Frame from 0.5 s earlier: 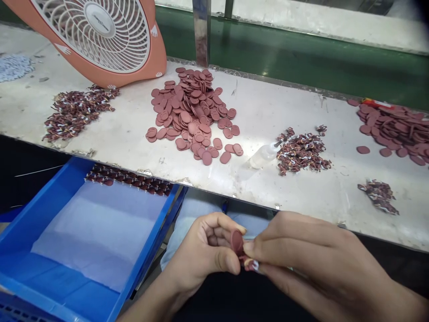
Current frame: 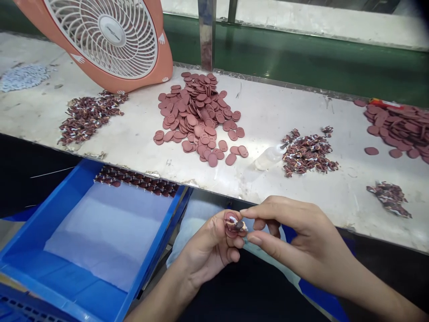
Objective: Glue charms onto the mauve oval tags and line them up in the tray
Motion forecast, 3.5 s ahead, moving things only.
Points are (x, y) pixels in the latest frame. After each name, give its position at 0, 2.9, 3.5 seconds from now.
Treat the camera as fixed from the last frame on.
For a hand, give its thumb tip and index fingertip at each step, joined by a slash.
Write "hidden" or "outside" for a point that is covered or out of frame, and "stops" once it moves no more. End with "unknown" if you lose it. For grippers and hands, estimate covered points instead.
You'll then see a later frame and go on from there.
clear plastic glue bottle: (268, 159) (268, 159) (283, 182)
left hand: (221, 218)/(235, 228) (116, 147)/(112, 140) (194, 165)/(189, 171)
right hand: (251, 233)/(238, 217) (259, 176)/(279, 156) (258, 186)/(267, 173)

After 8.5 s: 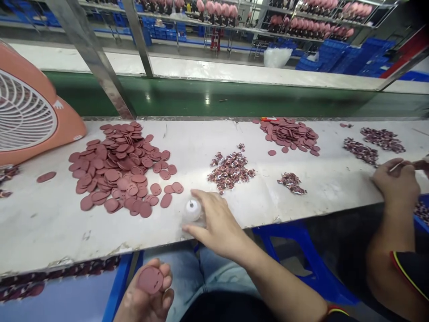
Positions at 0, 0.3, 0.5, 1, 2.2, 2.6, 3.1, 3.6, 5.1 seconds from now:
mauve oval tag: hidden (156, 277) (161, 276) (185, 277) (187, 287) (192, 295) (212, 321) (202, 307) (186, 299)
small brown and white charm: hidden hidden (219, 187) (223, 234) (187, 289) (188, 308) outside outside (182, 316)
right hand: (191, 222)/(194, 193) (227, 190)/(220, 188) (218, 187)/(219, 183) (224, 233)/(216, 230) (199, 286)/(184, 294) (198, 309)/(188, 314) outside outside (191, 316)/outside

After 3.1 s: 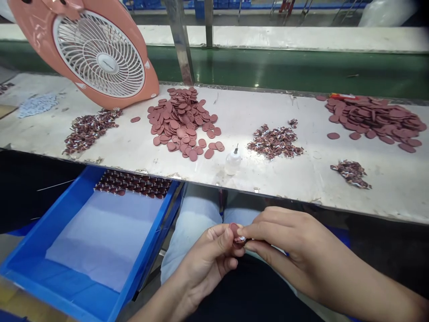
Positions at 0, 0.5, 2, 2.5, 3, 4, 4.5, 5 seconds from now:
mauve oval tag: (235, 233) (228, 222) (215, 217) (212, 211) (211, 204) (115, 196) (124, 197) (117, 190)
small brown and white charm: (241, 239) (233, 225) (215, 216) (213, 209) (212, 204) (109, 204) (117, 200) hidden
left hand: (236, 228)/(239, 236) (227, 216)/(233, 226) (212, 209)/(216, 219) (203, 202)/(215, 213) (195, 197)/(219, 200) (115, 199)/(113, 199) (125, 198)/(120, 198) (103, 180)/(92, 179)
right hand: (252, 242)/(249, 252) (243, 229)/(235, 234) (222, 218)/(218, 224) (219, 217)/(210, 199) (216, 204)/(206, 197) unknown

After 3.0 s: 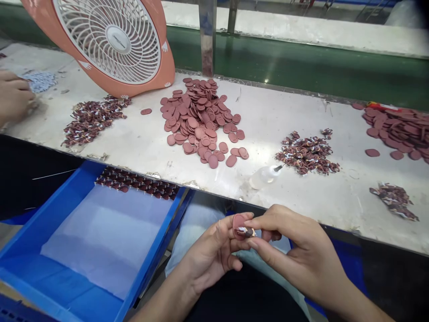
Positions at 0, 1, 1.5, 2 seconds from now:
mauve oval tag: (239, 226) (118, 195) (127, 194) (122, 191)
small brown and white charm: (246, 232) (111, 202) (120, 197) hidden
left hand: (226, 221)/(248, 222) (118, 197)/(115, 197) (128, 195)/(123, 195) (106, 178)/(94, 175)

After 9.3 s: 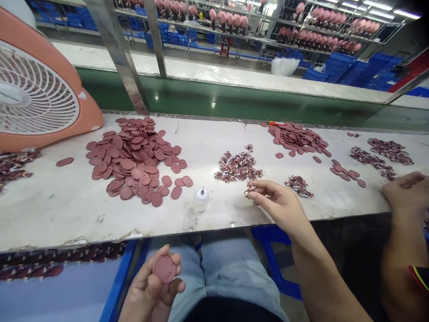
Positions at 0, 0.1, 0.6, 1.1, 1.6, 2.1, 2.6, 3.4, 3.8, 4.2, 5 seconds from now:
mauve oval tag: hidden (170, 273) (177, 299) (177, 302) (179, 296) (179, 290) (175, 289) outside (173, 304) (182, 288) (175, 289)
small brown and white charm: (249, 190) (243, 208) (186, 288) (184, 297) (181, 299) (180, 297) (178, 292) hidden hidden (182, 299) (178, 282)
right hand: (248, 194)/(247, 192) (243, 207)/(237, 205) (193, 296)/(180, 292) (191, 307)/(182, 303) (189, 304)/(182, 306) (191, 301)/(180, 304) (189, 294)/(178, 302) unknown

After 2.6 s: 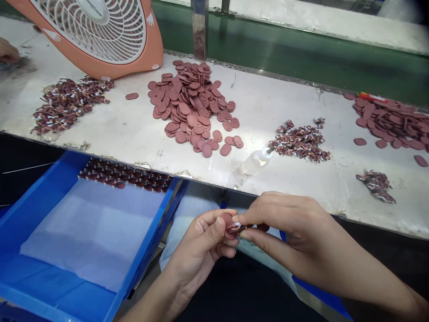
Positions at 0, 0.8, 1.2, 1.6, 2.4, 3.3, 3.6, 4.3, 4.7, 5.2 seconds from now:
mauve oval tag: (228, 225) (240, 260) (235, 235) (236, 227) (224, 225) (225, 226) (218, 220) (180, 193) (136, 193) (120, 189)
small brown and white charm: (235, 228) hidden hidden (241, 235) (228, 222) (227, 224) (222, 220) (173, 205) (131, 201) (114, 194)
left hand: (227, 218)/(236, 220) (250, 285)/(246, 247) (237, 239)/(244, 226) (235, 221)/(242, 229) (219, 216)/(231, 217) (220, 219)/(224, 226) (207, 209)/(224, 217) (174, 207)/(179, 210) (126, 198)/(134, 201) (123, 191)/(119, 190)

